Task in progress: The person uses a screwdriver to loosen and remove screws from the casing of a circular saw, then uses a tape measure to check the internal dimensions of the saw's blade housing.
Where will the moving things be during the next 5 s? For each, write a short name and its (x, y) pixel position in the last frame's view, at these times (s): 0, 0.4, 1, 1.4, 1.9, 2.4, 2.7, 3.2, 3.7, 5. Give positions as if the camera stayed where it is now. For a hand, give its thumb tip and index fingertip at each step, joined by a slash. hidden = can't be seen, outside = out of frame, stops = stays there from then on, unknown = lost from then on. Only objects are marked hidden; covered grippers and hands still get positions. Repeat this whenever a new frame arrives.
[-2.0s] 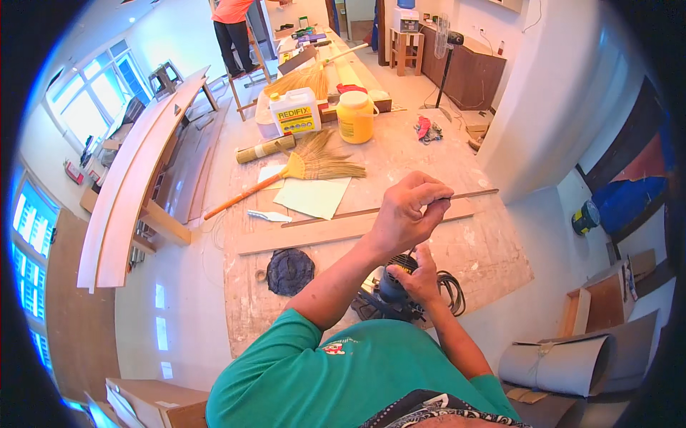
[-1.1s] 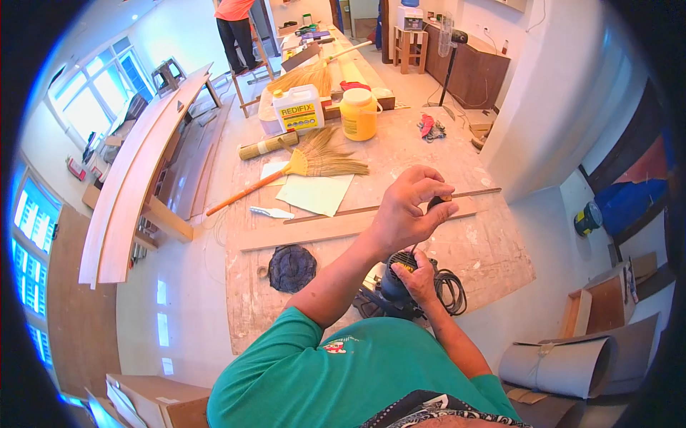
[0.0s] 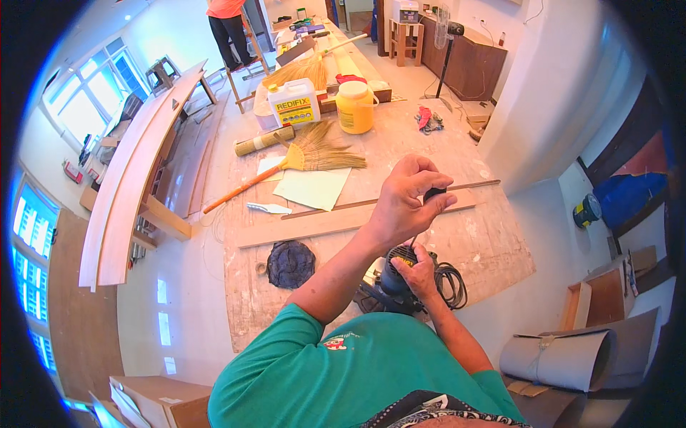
black and yellow screwdriver: (426, 211) (427, 213) (420, 224) (422, 224) (419, 223) (420, 224) (425, 215) (421, 213) (428, 210) (426, 207)

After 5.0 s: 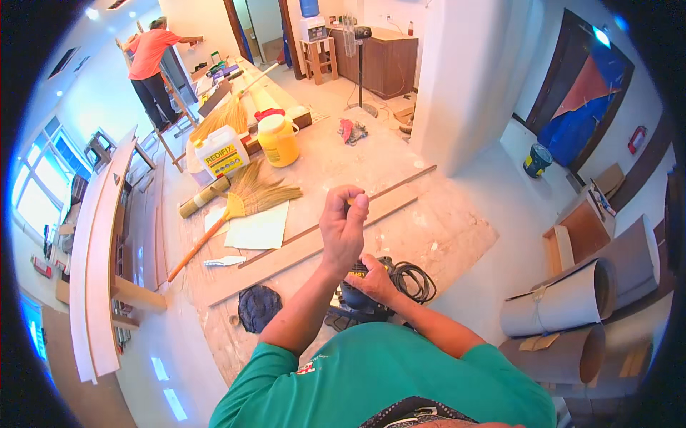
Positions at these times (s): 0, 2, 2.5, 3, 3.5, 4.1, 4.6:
black and yellow screwdriver: (353, 219) (364, 232) (358, 231) (362, 230) (334, 228) (338, 233) (334, 237)
left hand: (361, 197)/(361, 195) (390, 200)/(390, 198) (382, 209)/(389, 200) (396, 202)/(392, 195) (335, 179)/(341, 163) (366, 210)/(361, 201) (367, 219)/(348, 204)
right hand: (344, 277)/(352, 260) (347, 277)/(353, 260) (346, 277)/(353, 260) (354, 299)/(352, 259) stops

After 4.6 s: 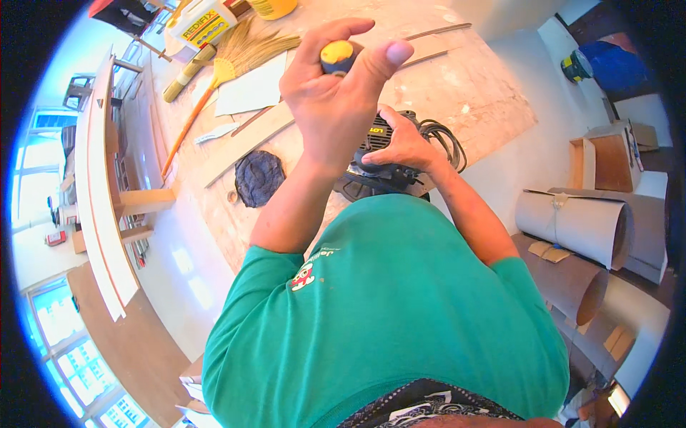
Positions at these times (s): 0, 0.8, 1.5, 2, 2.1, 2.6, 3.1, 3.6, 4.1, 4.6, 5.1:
black and yellow screwdriver: (341, 73) (356, 88) (372, 120) (365, 111) (382, 124) (377, 118) (374, 119) (366, 116) (356, 125) (357, 126) (346, 131)
circular saw: (381, 163) (375, 163) (371, 172) (369, 167) (373, 173) (372, 174) (368, 173) (369, 170) stops
left hand: (396, 47)/(364, 26) (374, 116)/(402, 72) (442, 47)/(451, 47) (425, 53)/(446, 54) (435, 40)/(435, 31) (448, 45)/(449, 42) (449, 57)/(459, 43) (437, 60)/(447, 59) (444, 78)/(461, 83) (428, 92)/(446, 92) (401, 80)/(427, 103)
right hand: (364, 161)/(364, 111) (355, 146)/(358, 141) (373, 141)/(372, 139) (369, 140)/(372, 139) (377, 139)/(379, 140) (370, 141)/(375, 140) (369, 142)/(370, 139) (366, 144)/(371, 139) stops

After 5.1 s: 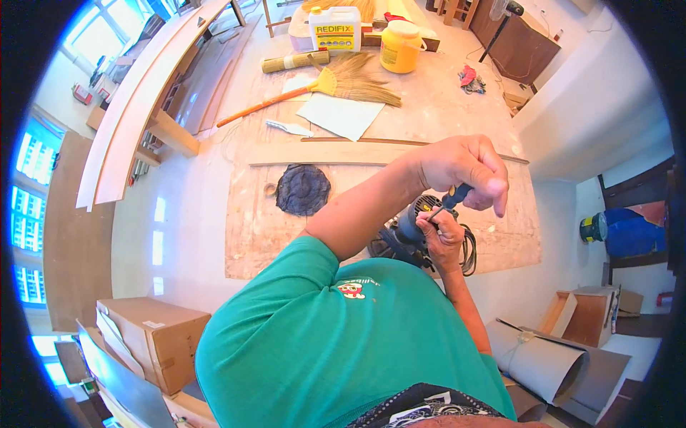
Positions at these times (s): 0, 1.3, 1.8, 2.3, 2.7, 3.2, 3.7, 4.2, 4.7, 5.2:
black and yellow screwdriver: (450, 200) (468, 199) (466, 194) (451, 201) (455, 208) (466, 206) (472, 200) (471, 192) (469, 200) (470, 200)
left hand: (504, 191)/(502, 210) (525, 192)/(521, 185) (515, 180)/(518, 169) (516, 196)/(524, 191) (493, 221)/(502, 220) (502, 216)/(496, 217) (511, 208)/(504, 199) (506, 207)/(503, 193) (502, 219)/(491, 206) (500, 225)/(487, 211)

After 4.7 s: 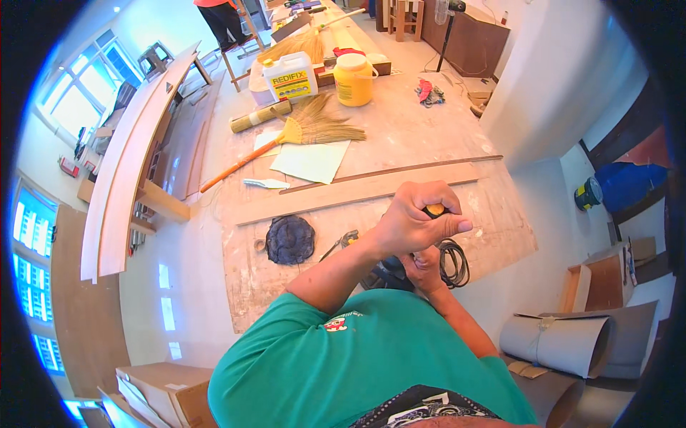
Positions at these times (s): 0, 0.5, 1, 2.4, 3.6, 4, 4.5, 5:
black and yellow screwdriver: (429, 220) (429, 220) (431, 221) (433, 221) hidden (289, 294) (292, 290) (293, 287)
circular saw: (391, 270) (391, 270) (391, 269) (392, 270) (388, 263) (388, 263) (411, 225) (428, 217)
left hand: (466, 230)/(452, 221) (464, 236)/(449, 226) (462, 243)/(447, 232) (465, 224)/(451, 219) (317, 252)/(307, 254) (313, 266)/(304, 259) (320, 273)/(310, 262) (362, 266)/(352, 251)
right hand: (397, 252)/(399, 247) (397, 251)/(400, 244) (396, 252)/(400, 247) (398, 251)/(401, 244) (392, 251)/(395, 238) (386, 238)/(391, 216) (429, 181)/(433, 177) (461, 197)/(459, 204)

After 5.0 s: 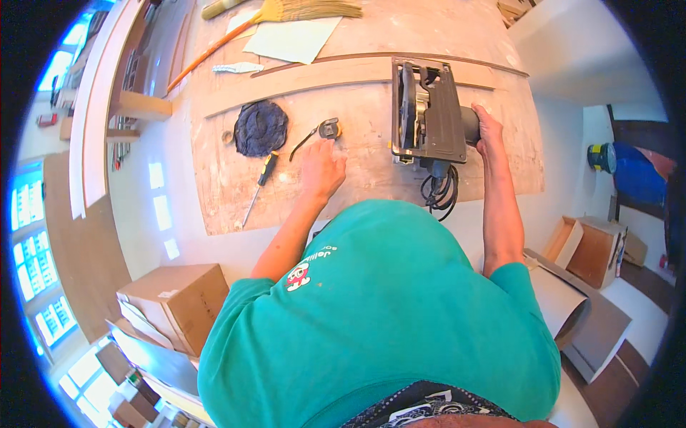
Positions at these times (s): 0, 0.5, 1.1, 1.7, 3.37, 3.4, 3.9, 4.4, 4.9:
black and yellow tape measure: (330, 129) (334, 125) (337, 128) (334, 129) (359, 158) (357, 155) (345, 154) (332, 153) (332, 153)
left hand: (342, 160)/(331, 142) (352, 148)/(343, 132) (350, 137)/(341, 123) (344, 147)/(334, 133) (361, 177)/(368, 145) (359, 173)/(364, 142) (360, 137)/(356, 124) (407, 64)/(409, 63) (415, 144)/(416, 133)
right hand: (473, 103)/(469, 109) (478, 106)/(474, 114) (464, 425)/(425, 411) (477, 364)/(458, 358) (395, 171)/(398, 160) (398, 171)/(401, 160) (462, 141)/(469, 134) (452, 160)/(461, 149) (452, 164)/(454, 139)

